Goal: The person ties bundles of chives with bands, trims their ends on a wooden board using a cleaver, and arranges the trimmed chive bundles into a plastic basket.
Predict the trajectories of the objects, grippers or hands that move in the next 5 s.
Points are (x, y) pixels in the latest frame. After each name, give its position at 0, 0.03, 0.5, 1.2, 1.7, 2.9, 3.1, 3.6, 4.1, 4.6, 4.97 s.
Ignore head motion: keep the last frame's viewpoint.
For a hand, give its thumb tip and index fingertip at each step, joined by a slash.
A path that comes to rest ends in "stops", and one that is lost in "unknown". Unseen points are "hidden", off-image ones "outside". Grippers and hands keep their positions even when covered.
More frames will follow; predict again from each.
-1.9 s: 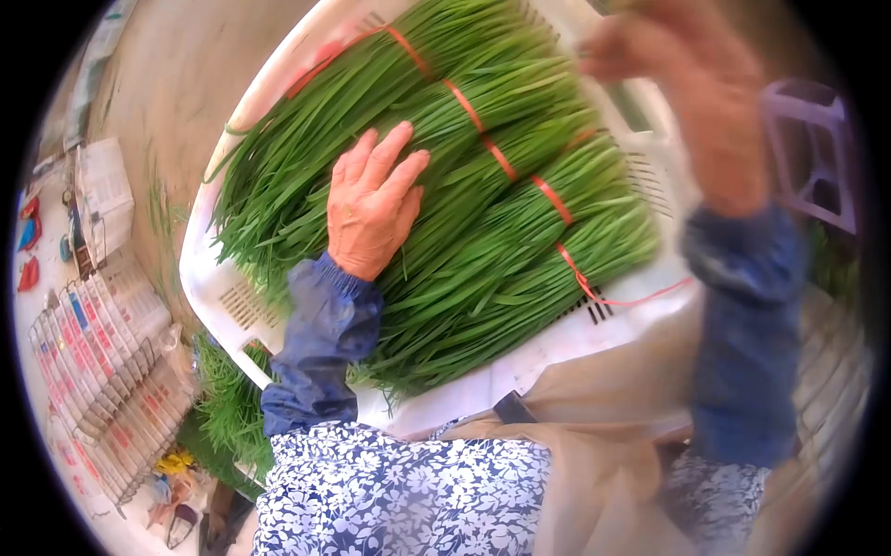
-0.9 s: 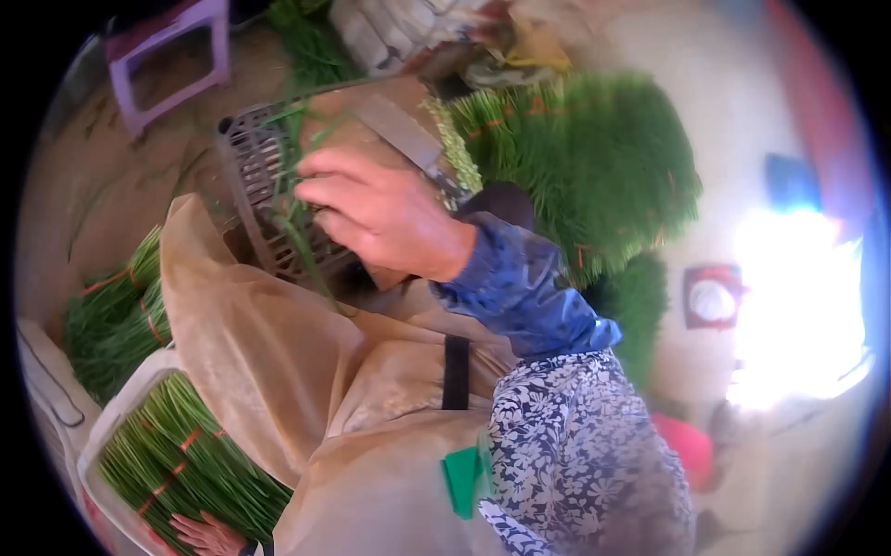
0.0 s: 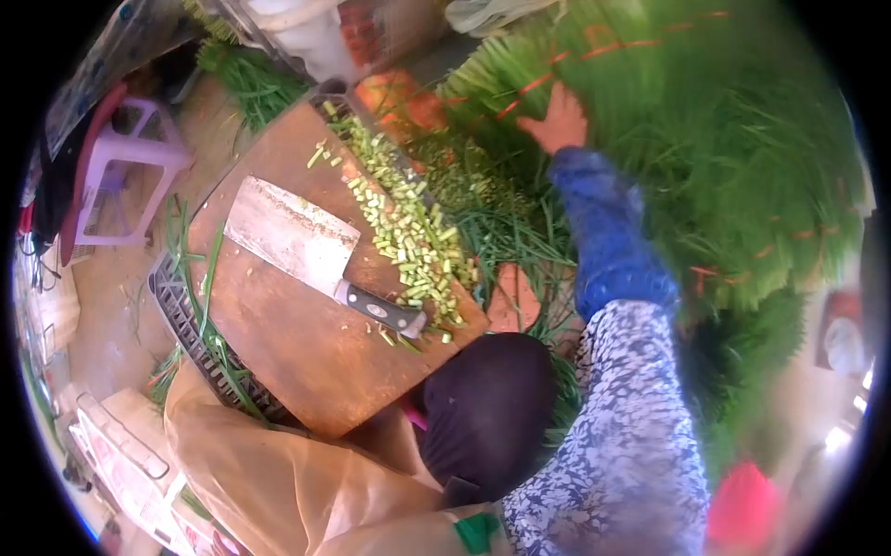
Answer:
chive bundle tied with a red band: (536, 86) (536, 86) (542, 101) (159, 428) (258, 370) (248, 376) (246, 370) (244, 379) (277, 367) (297, 362) (278, 354)
cleaver with a black handle: (313, 250) (313, 250) (313, 250) (327, 251) (314, 214) (329, 330) (322, 310) (351, 286) (404, 253) (321, 278) (386, 222)
left hand: (236, 536)/(213, 527) (234, 538)/(211, 529) (165, 462)/(126, 423) (181, 460)/(97, 348) (306, 382)/(278, 296) (314, 343)/(283, 312) (300, 330)/(291, 311) (330, 371)/(304, 335) (332, 360)/(302, 313) (335, 364)/(313, 303) (294, 378)/(250, 304)
right hand: (520, 122)/(559, 81) (520, 120)/(558, 79) (551, 143)/(583, 89) (354, 325)/(334, 285) (350, 289)/(363, 269) (370, 404)/(389, 398) (359, 380)/(381, 375) (384, 362)/(393, 349) (426, 319)/(446, 307) (359, 327)/(370, 313) (411, 287)/(416, 268)

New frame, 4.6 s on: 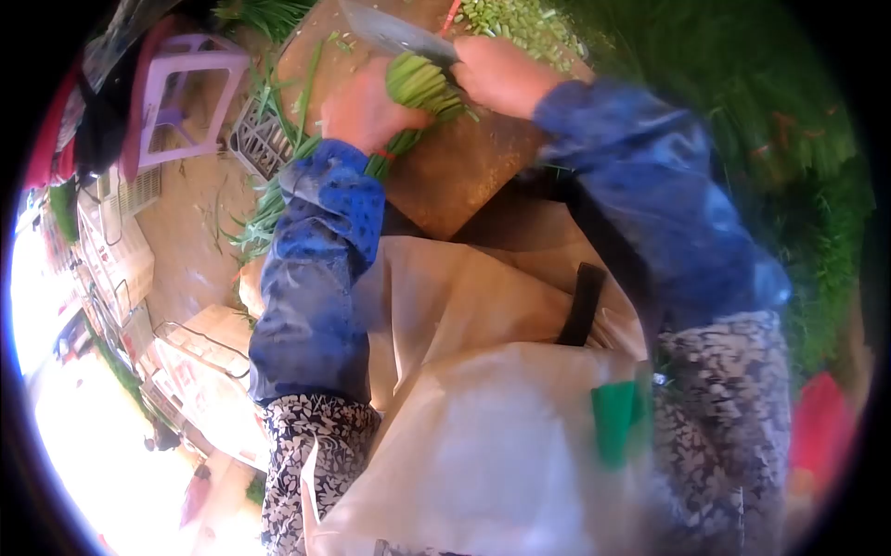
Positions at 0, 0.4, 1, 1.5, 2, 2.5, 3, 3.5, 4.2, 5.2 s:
chive bundle tied with a red band: (390, 122) (370, 120) (280, 110) (360, 114) (312, 98) (322, 100) (377, 110) (431, 114) (448, 122) (406, 124)
cleaver with a black handle: (411, 39) outside (410, 26) stops
left hand: (429, 117)/(403, 73) (386, 146)/(341, 82) (305, 140)/(244, 73) (373, 129)/(339, 76) (348, 126)/(287, 48) (353, 131)/(302, 51) (380, 111)/(359, 67) (430, 115)/(401, 67) (451, 121)/(412, 78) (422, 138)/(367, 92)
right hand: (451, 72)/(459, 68) (494, 35)/(496, 24) (385, 73)/(361, 46) (489, 57)/(485, 22) (362, 73)/(385, 59) (473, 43)/outside (456, 99)/(445, 84) (638, 58)/(639, 68) (557, 41)/(559, 46) (465, 117)/(493, 89)

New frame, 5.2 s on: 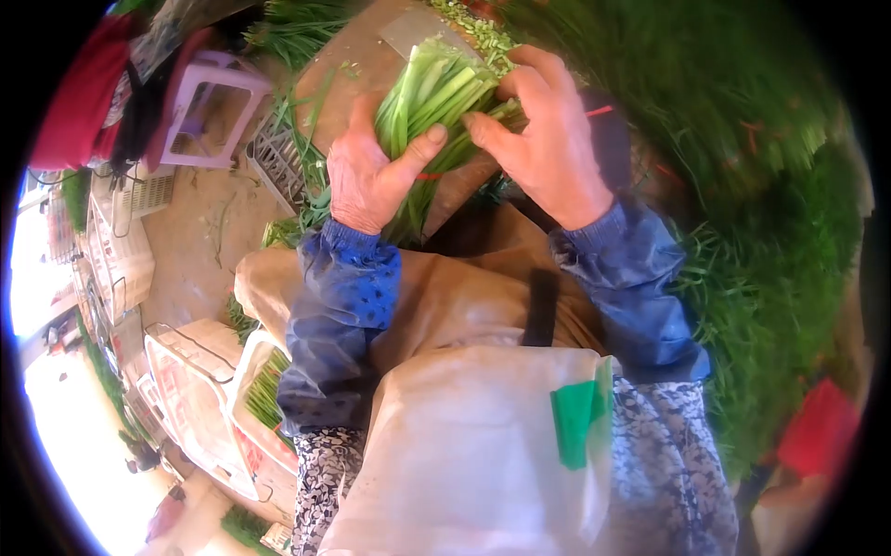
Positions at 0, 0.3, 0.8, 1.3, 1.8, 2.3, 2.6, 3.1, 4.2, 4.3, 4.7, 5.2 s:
chive bundle tied with a red band: (429, 122) (430, 114) (435, 128) (444, 141) (425, 140) (419, 126) (426, 125) (418, 154) (426, 213) (418, 194) (389, 170) (394, 170)
left hand: (443, 131)/(396, 96) (449, 147)/(387, 105) (451, 173)/(386, 117) (442, 176)/(396, 123) (425, 170)/(375, 103) (431, 140)/(389, 98) (427, 136)/(393, 93) (415, 213)/(358, 124) (421, 277)/(377, 184) (413, 264)/(374, 172) (395, 234)/(373, 153) (398, 240)/(366, 147)
right hand: (479, 116)/(503, 96) (470, 125)/(486, 117) (494, 140)/(496, 141) (742, 115)/(745, 108) (538, 161)/(527, 161) (457, 178)/(457, 156) (489, 100)/(504, 83) (482, 194)/(479, 183) (471, 108)/(459, 115) (549, 70)/(532, 73) (682, 122)/(675, 95) (573, 102)/(566, 100)

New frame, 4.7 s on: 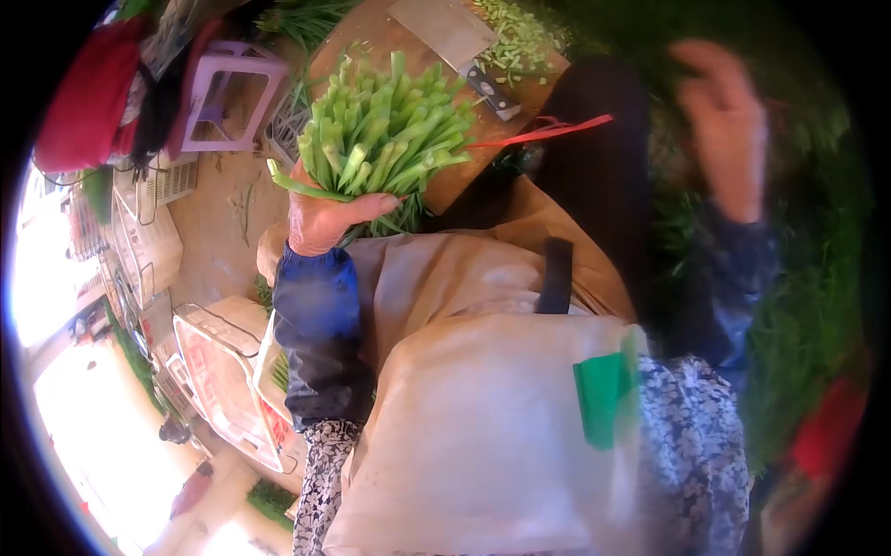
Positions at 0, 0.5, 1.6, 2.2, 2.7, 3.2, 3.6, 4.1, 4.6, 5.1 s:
chive bundle tied with a red band: (387, 139) (392, 139) (427, 154) (450, 145) (427, 148) (385, 103) (386, 80) (396, 97) (405, 100) (413, 101)
cleaver with a black handle: (452, 39) (452, 39) (452, 39) (452, 39) (452, 39) (452, 39) (452, 39) (449, 34) (471, 31) (456, 43)
left hand: (394, 200)/(372, 124) (398, 206)/(366, 119) (436, 200)/(412, 122) (439, 201)/(416, 124) (424, 207)/(403, 125) (390, 165)/(373, 75) (411, 107)/(329, 24) (437, 106)/(390, 53) (436, 104)/(400, 69) (440, 87)/(418, 65)
right hand: (689, 81)/(680, 53) (571, 63)/(565, 62) (466, 137)/(459, 114) (623, 45)/(629, 32) (537, 90)/(531, 75) (462, 41)/(415, 42) (457, 26)/(396, 34) (481, 89)/(472, 60) (491, 60)/(507, 76) (502, 62)/(512, 67)

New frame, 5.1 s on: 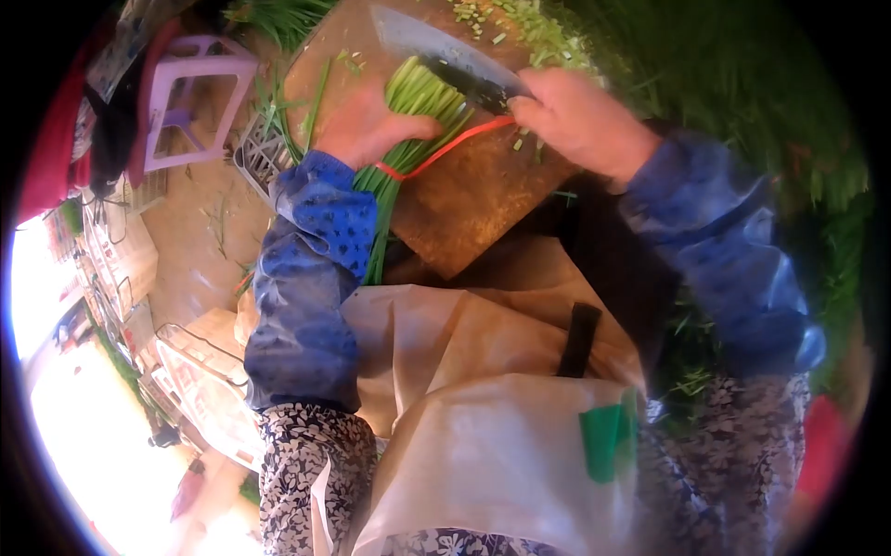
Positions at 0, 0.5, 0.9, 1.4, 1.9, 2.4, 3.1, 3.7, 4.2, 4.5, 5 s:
chive bundle tied with a red band: (401, 136) (361, 134) (128, 205) (140, 312) (146, 330) (133, 345) (173, 356) (310, 328) (307, 376) (319, 345) (339, 320)
cleaver with a black handle: (457, 67) (413, 44) (361, 78) (377, 78) (391, 79) (403, 80) stops
scrap of red band: hidden hidden hidden hidden hidden hidden hidden hidden (329, 353) (369, 283) hidden
left hand: (434, 124)/(406, 86) (385, 104)/(348, 69) (111, 160)/(81, 157) (131, 293)/(93, 300) (129, 319)/(100, 314) (138, 361)/(106, 345) (142, 359)/(116, 353) (294, 412)/(273, 398) (280, 434)/(234, 391) (318, 414)/(270, 349) (338, 376)/(257, 324)
right hand: (516, 104)/(524, 106) (494, 79)/(484, 62) (394, 104)/(376, 82) (138, 373)/(104, 385) (140, 365)/(123, 386) (176, 435)/(158, 452) unknown

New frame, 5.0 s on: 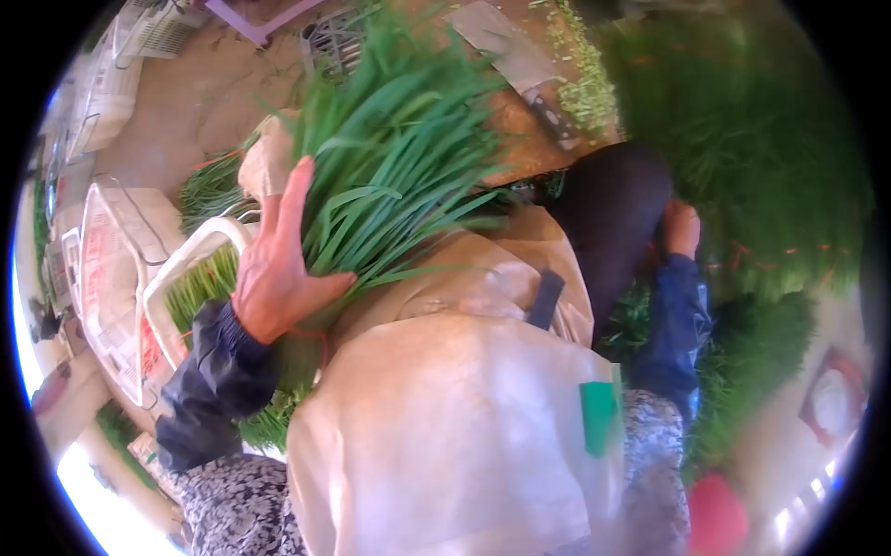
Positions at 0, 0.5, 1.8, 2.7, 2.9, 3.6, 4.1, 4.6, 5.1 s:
chive bundle tied with a red band: (376, 202) (281, 233) (319, 219) (314, 249) (310, 253) (308, 255) (308, 251) (288, 271) (300, 270)
long single chive leaf: hidden hidden hidden hidden hidden (338, 182) (371, 325) (402, 338) (431, 379)
left hand: (326, 270)/(289, 158) (246, 232)/(222, 192) (314, 244)/(248, 167) (299, 241)/(251, 173) (303, 253)/(255, 173) (299, 251)/(258, 167) (296, 250)/(254, 171) (292, 267)/(237, 176) (297, 259)/(244, 177)
right hand: (664, 203)/(668, 205) (681, 210)/(684, 196) (406, 99)/(402, 36) (354, 250)/(341, 231) (353, 251)/(346, 238) (349, 269)/(344, 258) (332, 303)/(330, 296) (318, 286)/(313, 269) (361, 328)/(341, 328)

